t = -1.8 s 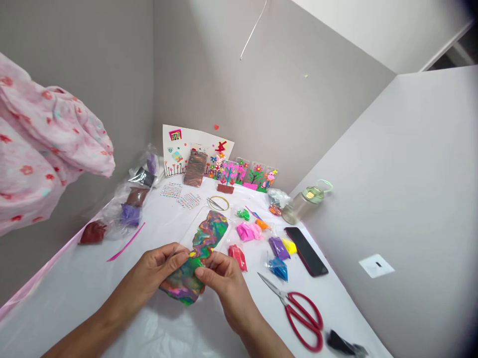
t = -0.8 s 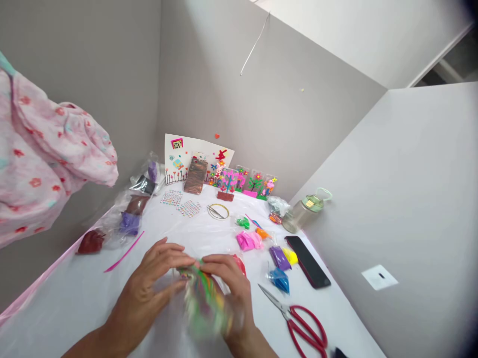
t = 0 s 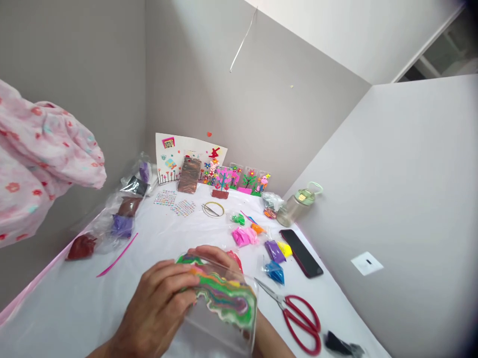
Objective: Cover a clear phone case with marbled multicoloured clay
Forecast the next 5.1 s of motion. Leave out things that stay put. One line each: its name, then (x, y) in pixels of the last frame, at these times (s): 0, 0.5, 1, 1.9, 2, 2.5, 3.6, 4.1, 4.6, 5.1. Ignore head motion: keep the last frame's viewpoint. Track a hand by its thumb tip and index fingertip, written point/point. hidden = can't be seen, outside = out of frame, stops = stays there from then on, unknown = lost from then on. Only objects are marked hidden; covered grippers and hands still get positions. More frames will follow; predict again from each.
clear phone case with marbled clay: (215, 298) (216, 290) (191, 249) (184, 265) (182, 265) (181, 265) (192, 266) (196, 262) (197, 257) (196, 255)
left hand: (183, 293)/(198, 299) (205, 305)/(199, 287) (188, 265)/(180, 264) (190, 268)/(183, 269) (189, 268)/(182, 269) (185, 266)/(176, 271) (191, 264)/(190, 274) (192, 267)/(191, 273) (191, 269)/(184, 279) (192, 271)/(185, 279)
right hand: (203, 276)/(196, 254) (218, 272)/(196, 265) (204, 270)/(197, 258) (181, 288)/(188, 280) (181, 287)/(188, 279) (181, 287)/(188, 281) (196, 266)/(197, 275) (204, 257)/(202, 269) (197, 263)/(192, 267) (197, 262)/(190, 263)

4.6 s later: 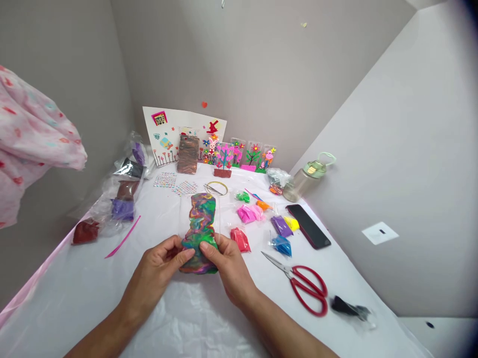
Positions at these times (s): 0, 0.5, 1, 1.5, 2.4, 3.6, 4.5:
clear phone case with marbled clay: (200, 236) (200, 235) (203, 230) (206, 228) (204, 230) (197, 234) (191, 238)
left hand: (195, 248)/(190, 257) (196, 250)/(190, 257) (189, 240)/(193, 253) (191, 243)/(197, 247) (194, 247)/(193, 255) (190, 243)/(187, 251) (195, 251)/(189, 248)
right hand: (201, 242)/(196, 246) (200, 241)/(194, 243) (206, 237)/(199, 238) (209, 234)/(202, 236) (206, 237)/(198, 239) (198, 243)/(191, 243) (186, 260)/(187, 251)

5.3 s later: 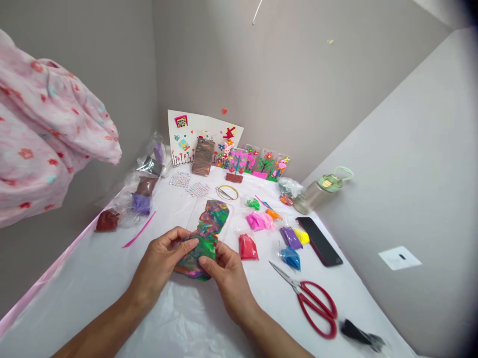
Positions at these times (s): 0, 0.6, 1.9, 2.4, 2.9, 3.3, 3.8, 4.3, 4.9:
left hand: (201, 238)/(197, 242) (197, 234)/(201, 238) (196, 234)/(194, 241) (197, 236)/(197, 246) (208, 253)/(209, 243) (210, 247)/(209, 240) (209, 246)/(212, 239) stops
right hand: (200, 257)/(200, 248) (197, 261)/(193, 247) (199, 259)/(196, 244) (204, 253)/(202, 242) (209, 251)/(210, 252) (209, 248)/(211, 256) (211, 247)/(212, 254) (223, 237)/(221, 251) (207, 255)/(210, 252)

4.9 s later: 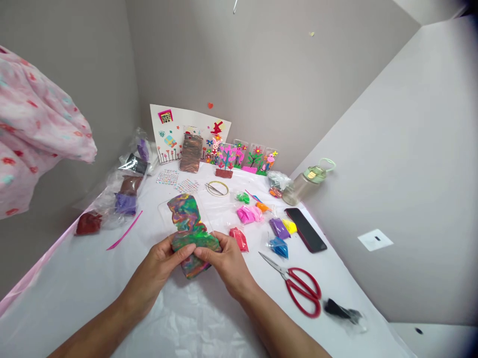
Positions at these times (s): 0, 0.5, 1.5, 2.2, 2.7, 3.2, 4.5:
clear phone case with marbled clay: (189, 235) (194, 237) (194, 237) (190, 242) (186, 237) (188, 236) (190, 261)
left hand: (196, 240)/(201, 232) (204, 252)/(201, 235) (204, 251)/(204, 235) (200, 246)/(205, 237) (195, 239)/(199, 230) (190, 233)/(194, 224) (190, 249)/(197, 241)
right hand: (193, 250)/(198, 247) (198, 246)/(204, 248) (206, 234)/(210, 249) (202, 241)/(206, 249) (204, 237)/(202, 246) (204, 237)/(206, 245) (194, 252)/(200, 260)

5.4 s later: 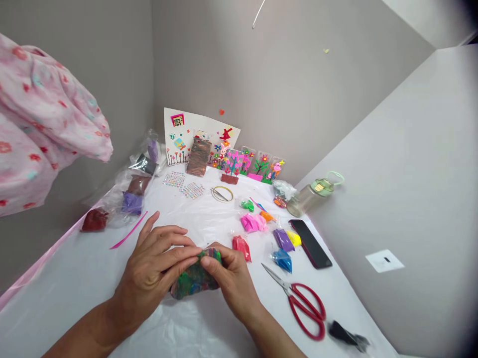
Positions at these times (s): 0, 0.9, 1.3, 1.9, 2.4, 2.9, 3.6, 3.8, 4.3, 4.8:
clear phone case with marbled clay: (192, 273) (185, 286) (189, 284) (191, 283) (190, 284) (191, 283) (190, 266) (192, 268) (192, 272) (190, 267)
left hand: (192, 255)/(202, 251) (199, 259)/(206, 246) (198, 262)/(205, 256) (196, 259)/(212, 250) (198, 259)/(208, 241) (197, 260)/(211, 249) (194, 256)/(198, 244) (191, 255)/(200, 251) (198, 261)/(199, 250) (191, 251)/(196, 258)
right hand: (200, 257)/(207, 272) (201, 259)/(202, 277) (208, 252)/(209, 278) (206, 257)/(197, 274) (205, 256)/(205, 276) (204, 260)/(196, 271) (206, 255)/(195, 260) (210, 250)/(201, 260) (203, 257)/(200, 261) (202, 259)/(200, 259)

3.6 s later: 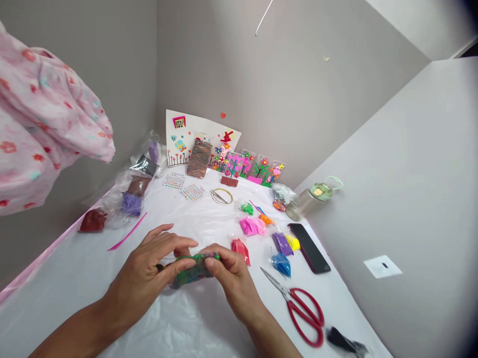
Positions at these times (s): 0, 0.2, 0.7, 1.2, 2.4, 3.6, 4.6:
left hand: (193, 260)/(198, 247) (190, 258)/(200, 254) (198, 264)/(198, 253) (191, 253)/(195, 261) (184, 258)/(196, 240) (193, 253)/(195, 266) (191, 257)/(195, 257)
right hand: (206, 258)/(195, 263) (210, 254)/(201, 264) (203, 260)/(199, 264) (202, 262)/(199, 262) (203, 260)/(200, 263) (203, 256)/(200, 266) (206, 256)/(205, 259)

